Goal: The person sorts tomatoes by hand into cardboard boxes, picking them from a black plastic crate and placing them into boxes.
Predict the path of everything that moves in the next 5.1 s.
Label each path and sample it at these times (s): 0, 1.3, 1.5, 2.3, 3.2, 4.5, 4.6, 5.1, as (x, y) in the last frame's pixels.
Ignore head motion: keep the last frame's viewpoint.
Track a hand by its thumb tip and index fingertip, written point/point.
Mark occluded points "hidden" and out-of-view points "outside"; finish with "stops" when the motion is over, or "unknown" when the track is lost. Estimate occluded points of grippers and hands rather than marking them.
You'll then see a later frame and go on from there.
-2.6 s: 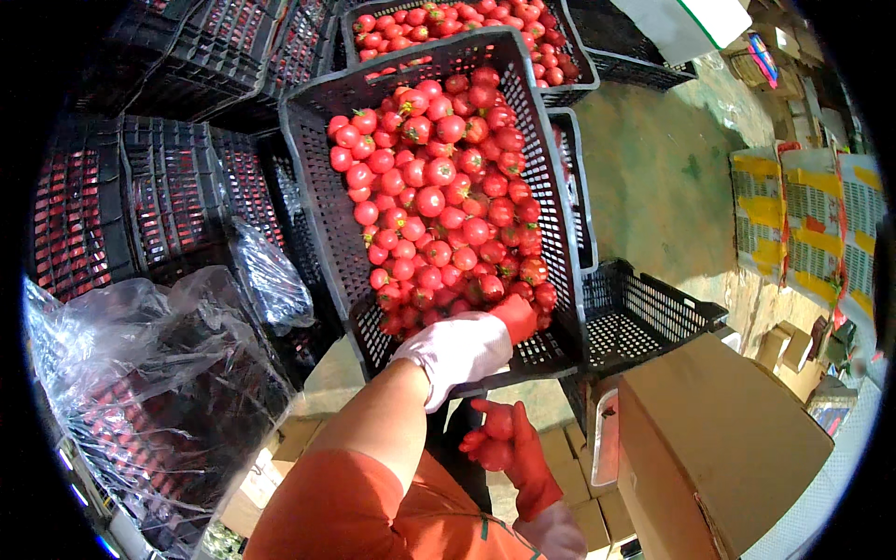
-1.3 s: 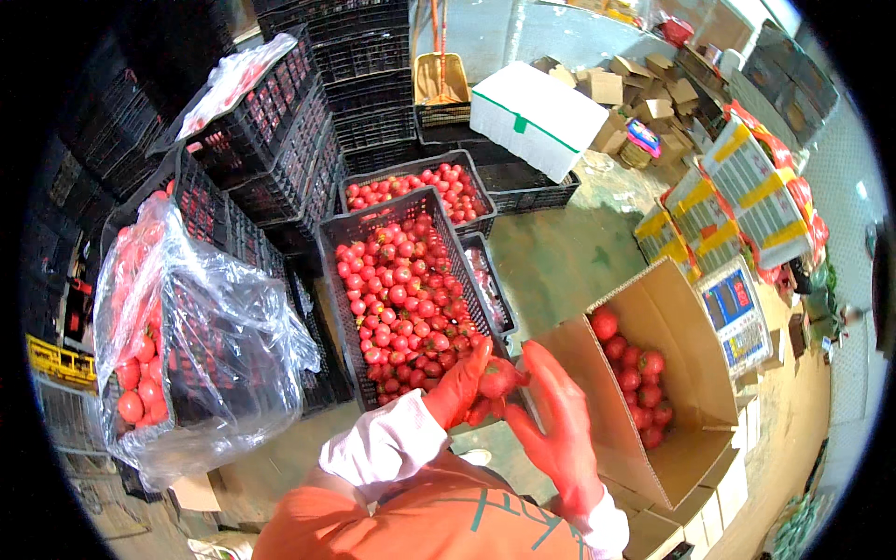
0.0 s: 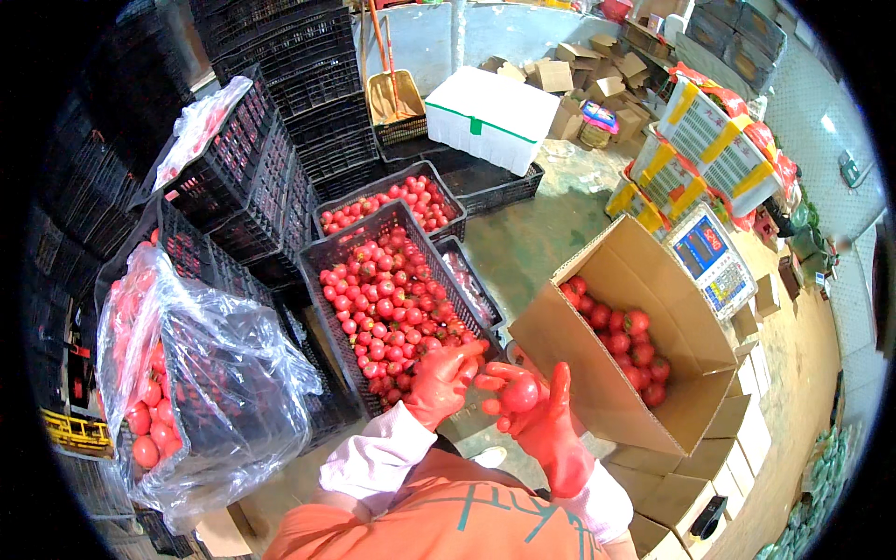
handful of red tomatoes: (518, 393) (485, 403) (484, 399) (555, 360) hidden hidden hidden hidden
pair of red tomatoes: hidden hidden hidden hidden hidden (419, 364) (422, 380) (441, 388)
left hand: (473, 369)/(482, 349) (494, 394)/(502, 380) (477, 372)/(502, 389) (481, 400)/(490, 400) (362, 374)/(359, 382) (418, 375)/(431, 358) (443, 395)/(450, 381) (436, 368)/(446, 360)
right hand: (561, 364)/(496, 371) (483, 412)/(481, 413) (509, 388)/(493, 401) (546, 380)/(555, 347) (469, 425)/(467, 423) (427, 355)/(435, 335) (416, 364)/(426, 347) (431, 396)/(441, 382)

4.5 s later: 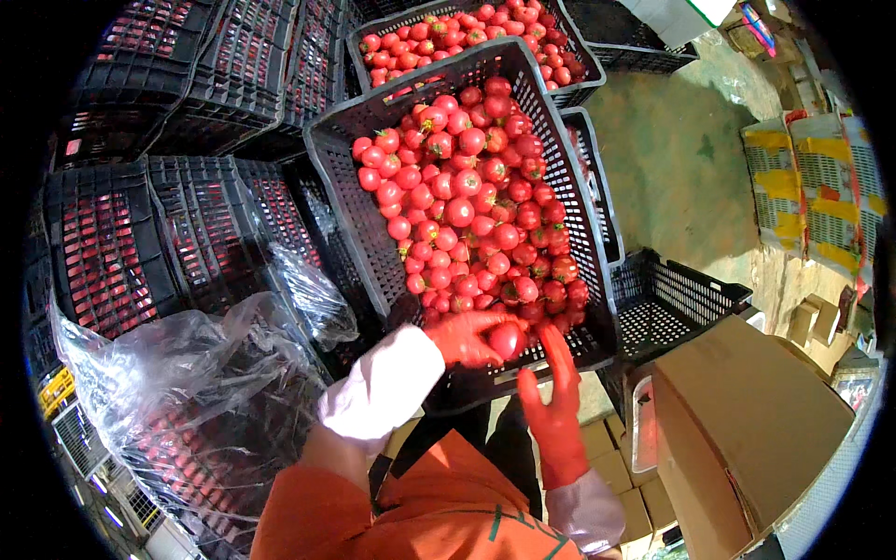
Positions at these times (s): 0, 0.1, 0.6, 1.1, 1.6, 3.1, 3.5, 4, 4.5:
pair of red tomatoes: (505, 340) (509, 382) (532, 402) (538, 426) (551, 427) hidden hidden hidden hidden
pair of red tomatoes: hidden hidden hidden (454, 282) (482, 316) (759, 448) hidden hidden hidden
handful of red tomatoes: hidden hidden hidden hidden hidden hidden hidden (726, 438) (741, 478)
left hand: (501, 362)/(524, 330) (531, 403)/(544, 378) (536, 380)/(549, 353) (480, 292)/(458, 257) (484, 307)/(494, 303) (442, 400)/(466, 389) (451, 383)/(467, 378) (492, 398)/(500, 379) (498, 421)/(496, 409)
right hand: (530, 369)/(549, 336) (508, 369)/(527, 337) (517, 409)/(530, 371) (549, 395)/(525, 398) (566, 396)/(533, 389) (759, 446)/(765, 427) (789, 448)/(808, 416) (725, 446)/(730, 430) (736, 486)/(745, 466)

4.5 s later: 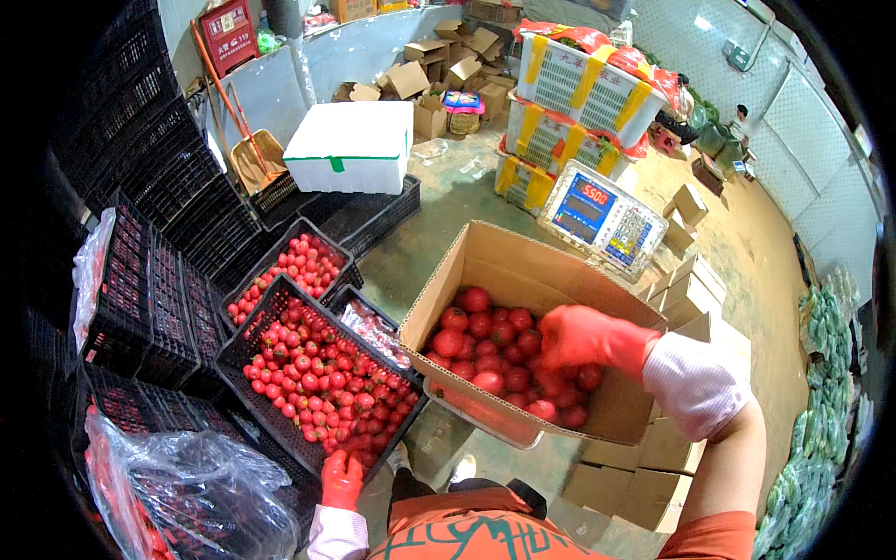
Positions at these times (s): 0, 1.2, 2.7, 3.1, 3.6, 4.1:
handful of red tomatoes: (554, 358) (399, 485) (381, 429) (374, 429) (367, 429) hidden
red tomato: hidden hidden (492, 313) (368, 385) (368, 397) hidden
left hand: (353, 458)/(350, 454) (343, 458)/(415, 454) (342, 388)/(409, 392) (333, 386)/(400, 378) (313, 421)/(360, 409) (315, 414)/(333, 408)
right hand: (550, 365)/(551, 350) (546, 327)/(537, 316) (485, 346)/(483, 322) (379, 453)/(348, 392) (384, 442)/(345, 379) (662, 334)/(667, 318)

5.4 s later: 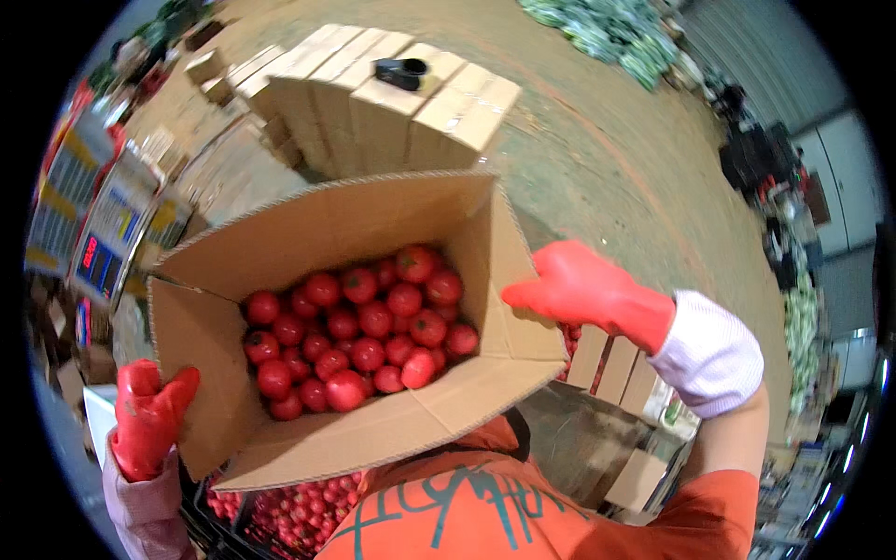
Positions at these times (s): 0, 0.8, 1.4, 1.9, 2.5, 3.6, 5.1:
cardboard box filled with tomatoes: (357, 329) (545, 316) (590, 322) (619, 376) stops
empty cardboard box: hidden outside outside outside outside outside (607, 473)
left hand: (182, 381)/(171, 378) (509, 269)/(494, 260) (538, 300)/(526, 291) (518, 322)/(505, 320) (608, 436)/(600, 426) (636, 470)/(631, 462) (577, 493)/(558, 495)
right hand: (510, 296)/(534, 309) (524, 389)/(519, 406) (524, 384)/(513, 382) (547, 481)/(538, 479) (609, 504)/(601, 503) outside (635, 449)/(632, 460)

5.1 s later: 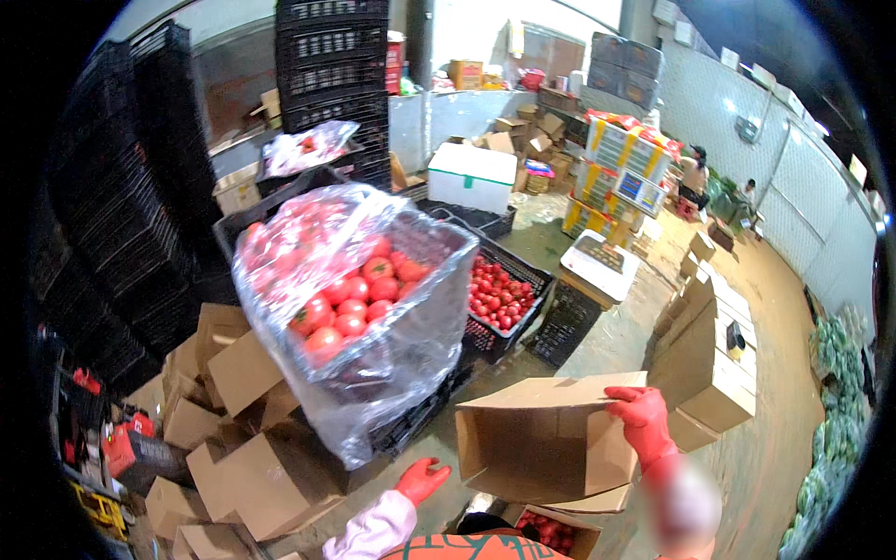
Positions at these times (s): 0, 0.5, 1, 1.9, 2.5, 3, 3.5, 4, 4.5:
empty cardboard box: (546, 441) (589, 413) (617, 290) (631, 243) (626, 248) stops
red tomato: hidden hidden hidden hidden hidden hidden (505, 313) (536, 307) (533, 298)
pale, partly ripe tomato: hidden hidden hidden hidden hidden hidden hidden (481, 296) (494, 280)
left hand: (447, 472)/(433, 463) (518, 396)/(511, 396) (572, 238)/(568, 240) (586, 200)/(585, 202) (521, 230)/(518, 226) (488, 312)/(488, 310) (510, 313)/(503, 314) (487, 301)/(485, 293) (493, 274)/(500, 279)
right hand: (615, 414)/(608, 408) (667, 379)/(663, 371) (689, 287)/(686, 281) (667, 242)/(664, 235) (658, 194)/(654, 195) (545, 263)/(540, 265) (536, 290)/(534, 294) (527, 300)/(521, 313) (521, 293)/(518, 295)

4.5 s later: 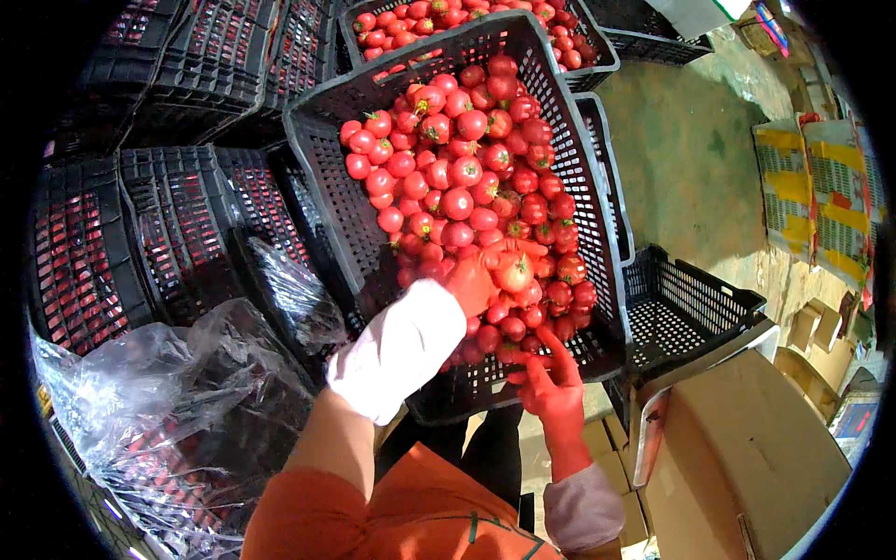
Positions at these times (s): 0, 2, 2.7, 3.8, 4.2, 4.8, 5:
red tomato: (533, 396) (586, 536) hidden (561, 447) (564, 440) (564, 453) (560, 471)
pale, partly ripe tomato: (512, 272) (515, 442) hidden hidden hidden hidden hidden
pair of large red tomatoes: hidden hidden hidden hidden (452, 243) (479, 266) (468, 360)
left hand: (519, 257)/(530, 271) (518, 440)/(553, 382) (324, 494)/(328, 488) (449, 264)/(449, 242) (482, 240)/(476, 238) (498, 271)/(499, 227) (489, 382)/(498, 298)
right hand: (529, 359)/(537, 332) (633, 529)/(593, 454) (486, 418)/(466, 379) (577, 408)/(559, 397) (586, 400)/(569, 387) (584, 412)/(564, 389) (582, 445)/(559, 391)

